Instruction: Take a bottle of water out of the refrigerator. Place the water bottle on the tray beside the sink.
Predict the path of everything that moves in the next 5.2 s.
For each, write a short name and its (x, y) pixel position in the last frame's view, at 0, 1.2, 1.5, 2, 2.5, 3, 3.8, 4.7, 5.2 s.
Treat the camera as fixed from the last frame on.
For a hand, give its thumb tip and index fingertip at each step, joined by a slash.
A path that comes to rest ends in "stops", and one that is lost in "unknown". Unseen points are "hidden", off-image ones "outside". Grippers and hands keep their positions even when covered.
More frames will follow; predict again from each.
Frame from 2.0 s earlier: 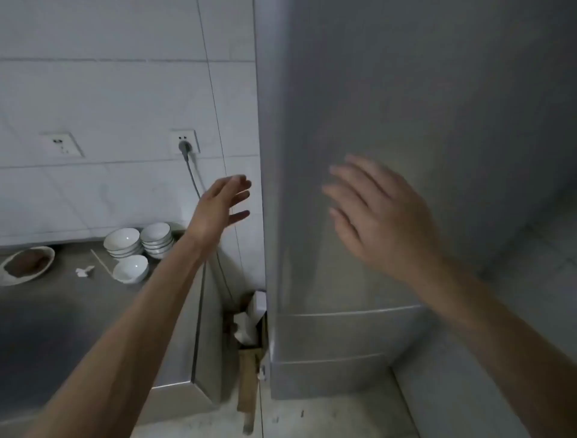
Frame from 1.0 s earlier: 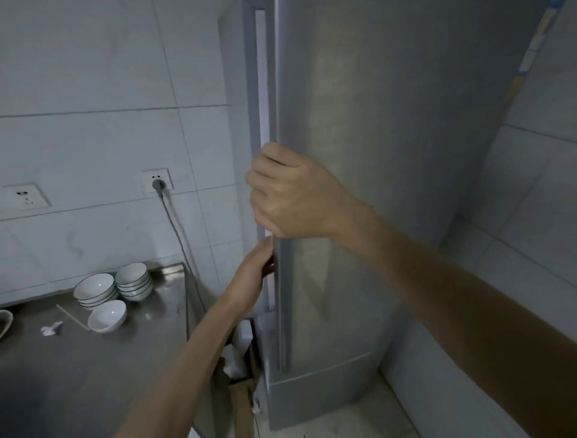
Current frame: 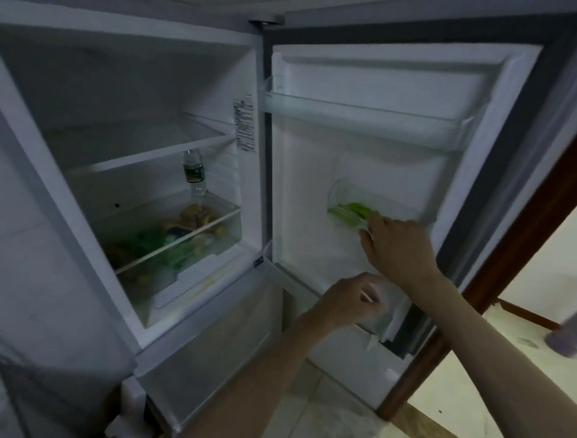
gray upper refrigerator door: (383, 190) (321, 164) stops
clear water bottle with white and green cap: (194, 172) (193, 159) (193, 157) (191, 183) (81, 360) outside hidden hidden hidden
right hand: (369, 232)/(382, 234) (215, 135)/(216, 141) (218, 132)/(216, 140) (225, 145)/(221, 145) (245, 390)/(252, 393) outside unknown

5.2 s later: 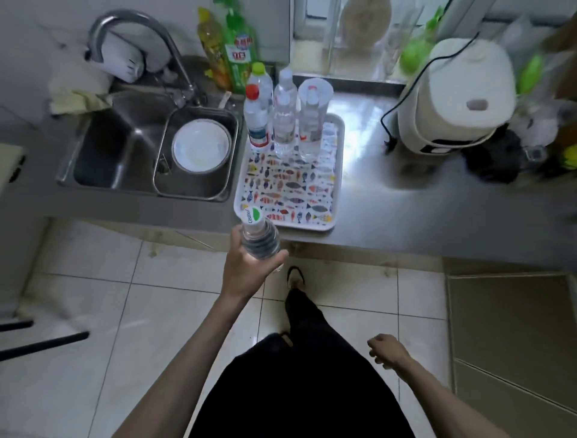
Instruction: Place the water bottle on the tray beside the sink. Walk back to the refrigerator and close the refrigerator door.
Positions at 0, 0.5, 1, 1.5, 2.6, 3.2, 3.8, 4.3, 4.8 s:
clear water bottle with white and green cap: (259, 236) (254, 137) (252, 137) (257, 139) hidden hidden hidden hidden hidden
left hand: (286, 255)/(259, 229) (274, 153)/(256, 134) (270, 153)/(258, 144) (279, 249)/(272, 250) outside outside outside unknown
right hand: (376, 349)/(374, 355) (326, 221)/(323, 231) (319, 263)/(315, 264) (319, 332)/(310, 334) outside outside unknown

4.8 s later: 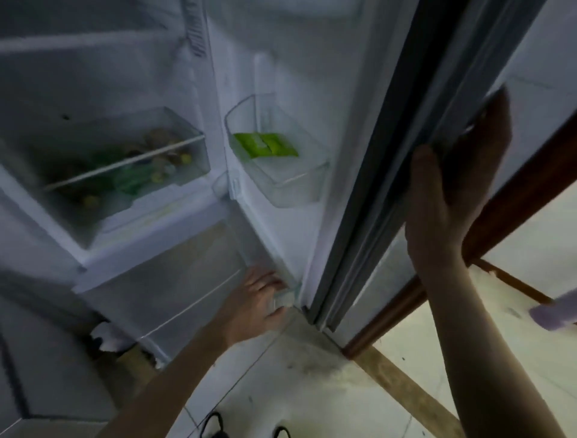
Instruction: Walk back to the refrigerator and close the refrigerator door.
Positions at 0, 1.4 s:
gray upper refrigerator door: (338, 144) (80, 33)
left hand: (283, 308)/(283, 290) outside

